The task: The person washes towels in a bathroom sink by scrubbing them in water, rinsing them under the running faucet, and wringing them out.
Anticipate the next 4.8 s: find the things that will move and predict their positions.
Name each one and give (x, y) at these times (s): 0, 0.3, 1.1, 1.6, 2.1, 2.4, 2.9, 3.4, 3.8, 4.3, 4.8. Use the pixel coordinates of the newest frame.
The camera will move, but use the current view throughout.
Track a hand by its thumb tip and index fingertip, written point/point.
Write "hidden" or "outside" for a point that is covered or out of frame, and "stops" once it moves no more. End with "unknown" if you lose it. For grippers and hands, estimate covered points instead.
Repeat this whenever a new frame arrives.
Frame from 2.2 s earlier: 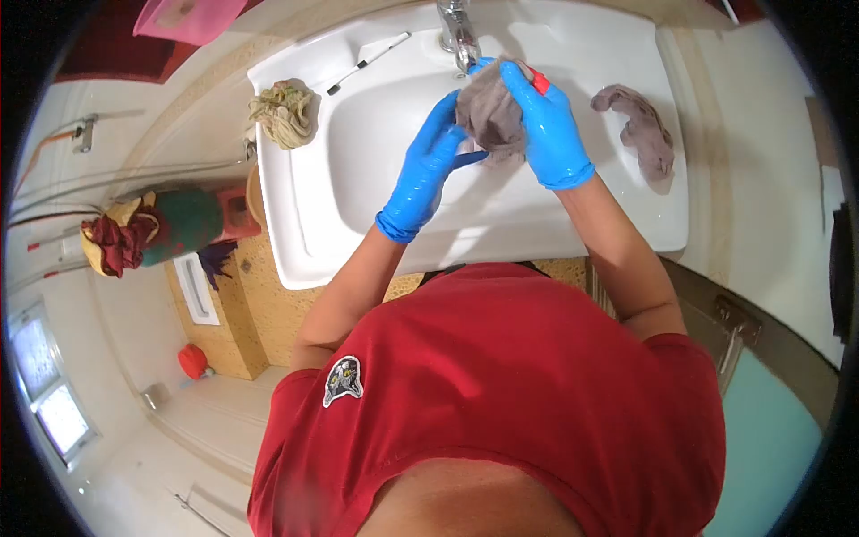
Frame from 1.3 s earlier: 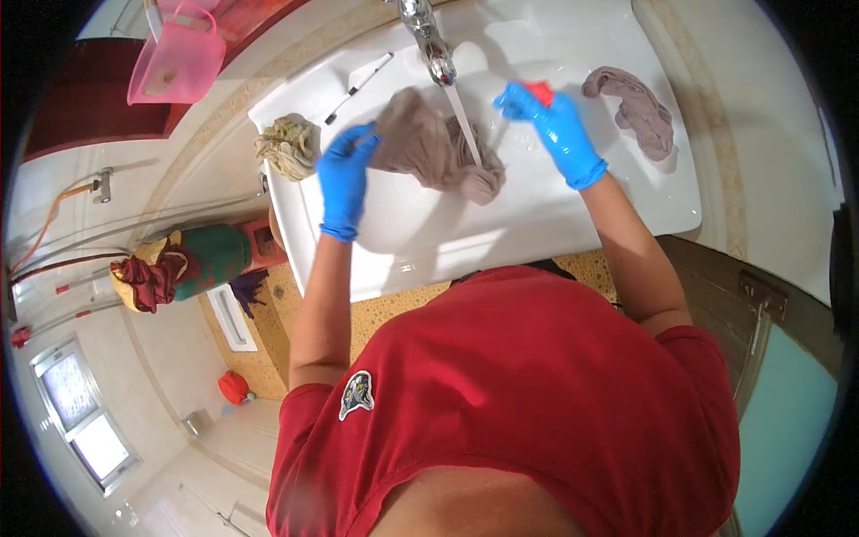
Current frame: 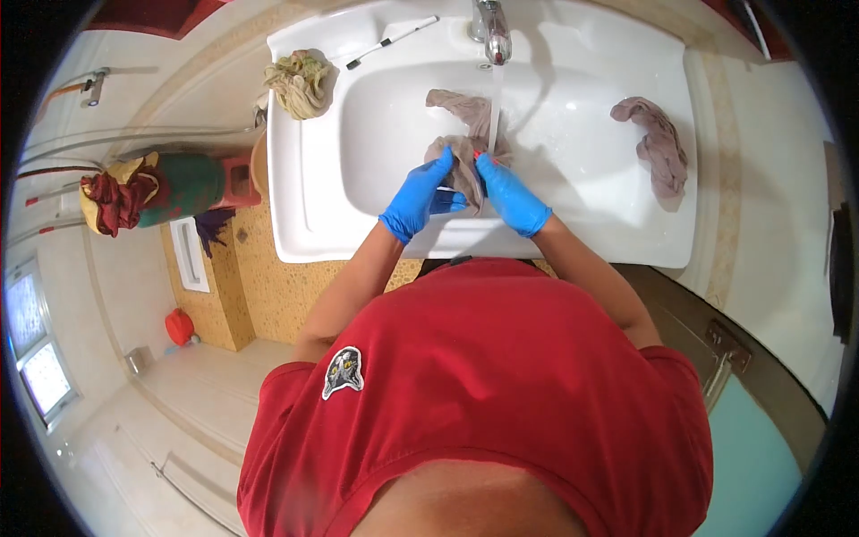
mauve-grey wet towel: (464, 148) (475, 135) (485, 26) (495, 111) (500, 131) (479, 126) (473, 138) (531, 51) outside (487, 131) (487, 79)
left hand: (449, 152)/(463, 171) (442, 119)/(456, 136) unknown
right hand: (468, 165)/(456, 156) (515, 114)/(504, 113) unknown

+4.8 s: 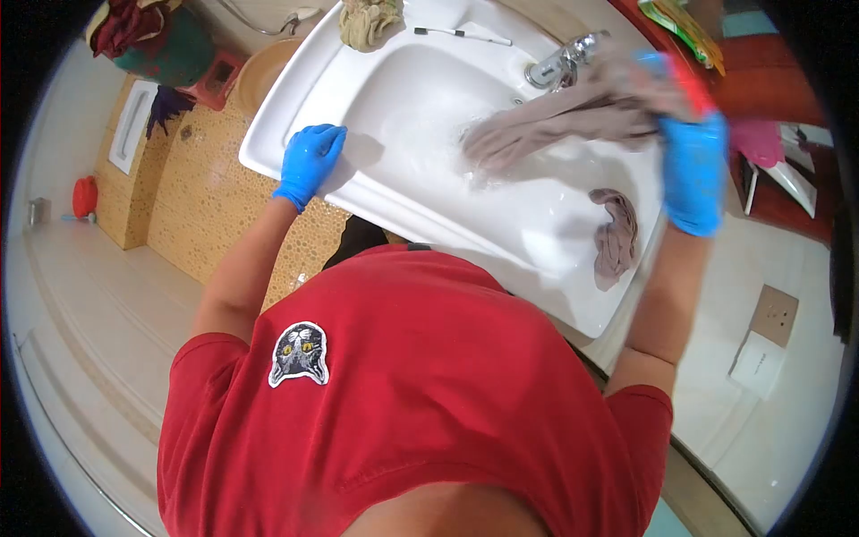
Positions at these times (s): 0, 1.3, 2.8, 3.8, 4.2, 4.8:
mauve-grey wet towel: (577, 114) (479, 133) (484, 150) (446, 130) (527, 121) (490, 138)
left hand: (342, 138)/(343, 133) (370, 144)/(365, 115) (448, 91)/(453, 73) (447, 161)/(449, 154) (426, 139)/(431, 144) (418, 120)/(435, 133)
right hand: (659, 99)/(644, 71) (567, 131)/(562, 113) (555, 183)/(564, 174) (455, 200)/(470, 190) (589, 132)/(588, 110) (481, 176)/(492, 167)

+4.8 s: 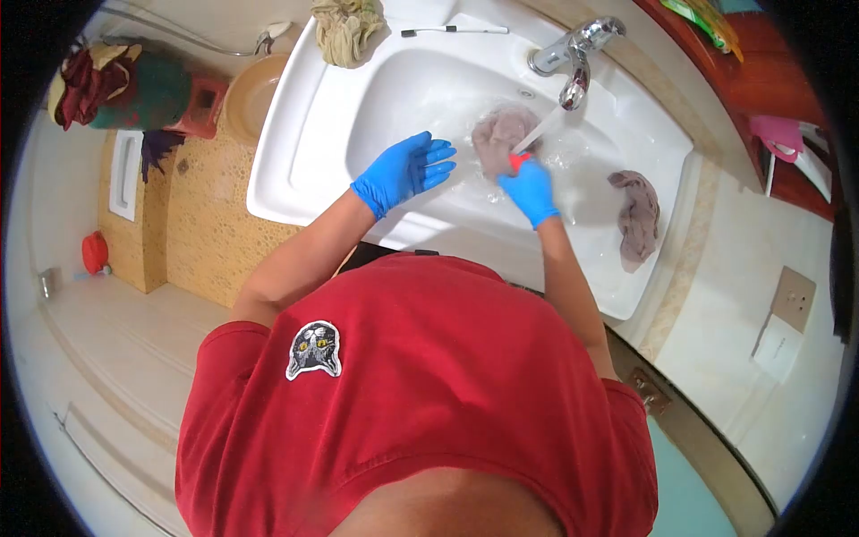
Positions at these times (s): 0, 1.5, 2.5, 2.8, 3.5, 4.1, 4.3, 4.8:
mauve-grey wet towel: (502, 137) (505, 176) (542, 179) (526, 164) (540, 157) stops
left hand: (426, 136)/(446, 146) (459, 146)/(453, 140) (507, 185)/(519, 167) (453, 137)/(458, 144) (461, 138)/(478, 144) (474, 142)/(490, 149) (527, 157)/(540, 165) (522, 154)/(540, 168)
right hand: (498, 179)/(508, 166) (526, 166)/(546, 165) (522, 126)/(517, 137) (546, 155)/(556, 165) (611, 179)/(577, 153) (591, 160)/(575, 130) (556, 152)/(533, 129) (546, 147)/(527, 133)

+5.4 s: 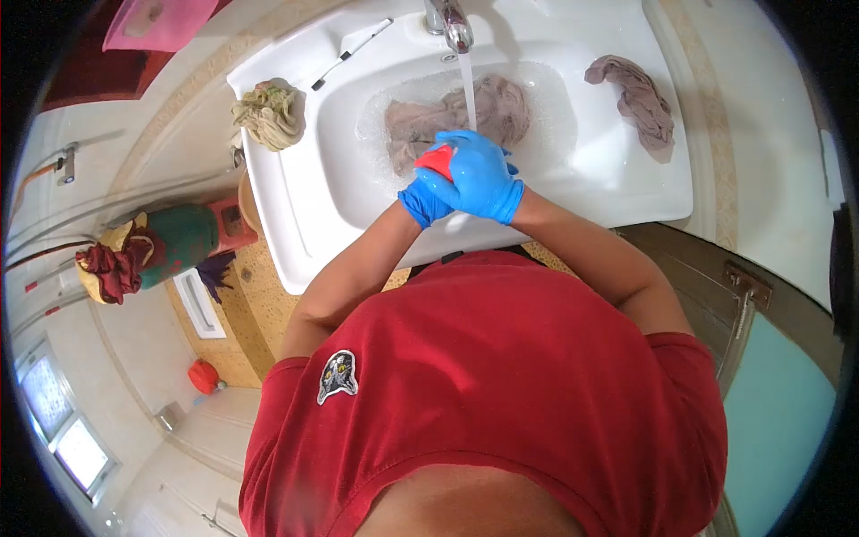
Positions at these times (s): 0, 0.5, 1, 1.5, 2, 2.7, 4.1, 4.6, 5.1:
mauve-grey wet towel: (454, 118) (452, 120) (441, 142) (498, 102) (504, 134) (476, 122) (511, 139) (554, 71) (623, 28)
left hand: (483, 186)/(491, 157) (455, 157)/(447, 141) (406, 116)/(460, 130) (490, 146)/(499, 127) (453, 114)/(514, 114) (519, 163)/(509, 146) (538, 162)/(530, 156) (563, 137)/(540, 86) (433, 142)/(444, 134)
right hand: (424, 179)/(432, 165) (502, 97)/(520, 85) (433, 172)/(429, 162) (548, 49)/(518, 42) (541, 102)/(502, 88) (459, 119)/(477, 100) (487, 110)/(482, 91) (552, 89)/(566, 61) (637, 66)/(656, 56)

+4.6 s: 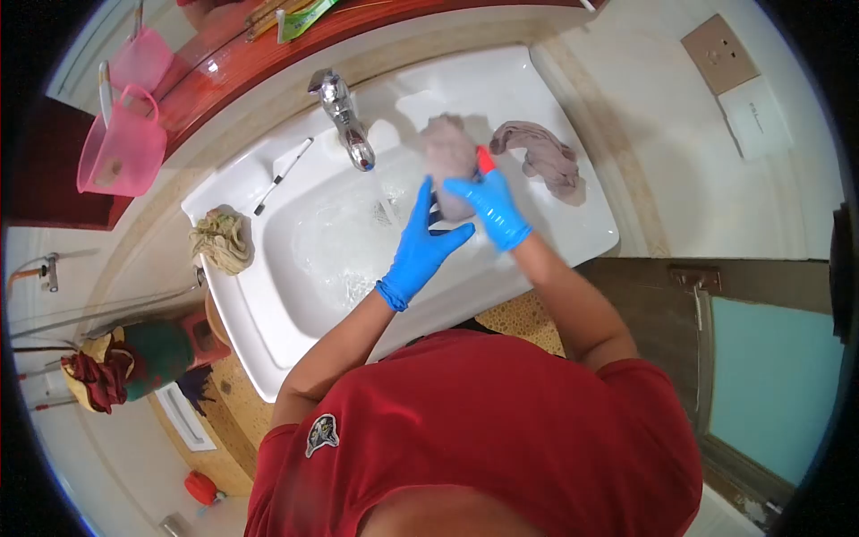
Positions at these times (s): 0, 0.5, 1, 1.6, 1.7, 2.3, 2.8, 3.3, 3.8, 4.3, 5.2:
mauve-grey wet towel: (451, 161) (516, 90) stops
mauve-grey wet towel: (544, 152) (539, 148) (442, 227) (365, 255) (358, 257) (351, 249) (360, 231) (353, 243) (357, 250) (346, 198) (390, 221)
left hand: (464, 225)/(437, 183) (361, 252)/(371, 242) (380, 259)/(394, 253) (340, 247)/(348, 238) (339, 246)/(347, 237) (321, 207)/(329, 191) (338, 249)/(318, 227) (354, 281)/(349, 274) (290, 232)/(291, 221) (238, 162)/(239, 147) (370, 284)/(369, 270)
right hand: (448, 182)/(460, 148) (532, 123)/(549, 105) (444, 233)/(445, 211) (366, 266)/(367, 243) (371, 279)/(372, 261) (365, 250)/(358, 213) (398, 277)/(393, 270) (368, 278)/(363, 263) (382, 252)/(387, 221) (442, 123)/(431, 104) (448, 250)/(447, 237)

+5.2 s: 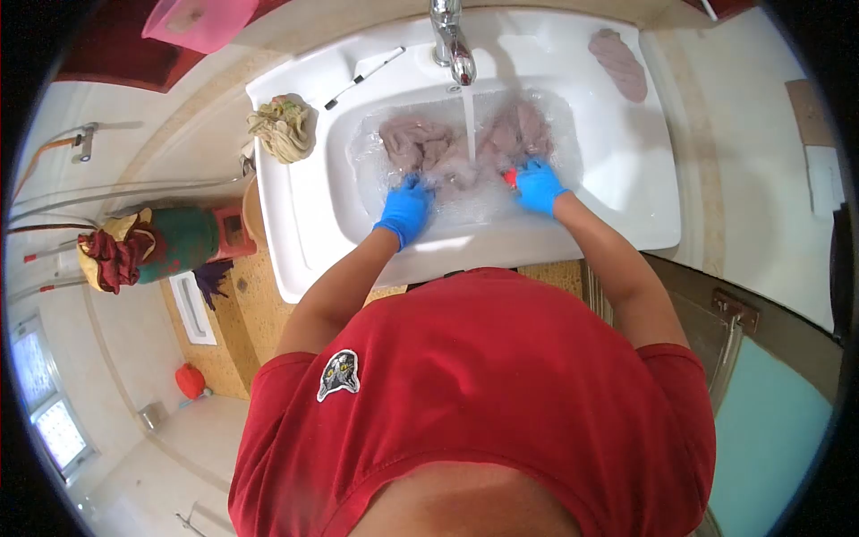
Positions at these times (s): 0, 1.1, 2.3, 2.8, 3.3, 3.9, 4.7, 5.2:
mauve-grey wet towel: (463, 150) (478, 73) (455, 159) (486, 140) (564, 100) (485, 145) (450, 171) (434, 177)
left hand: (427, 206)/(430, 192) (341, 33)/(338, 22) (426, 211)/(420, 165) unknown
right hand: (515, 194)/(518, 183) (653, 7)/outside (513, 190)/(523, 188) unknown

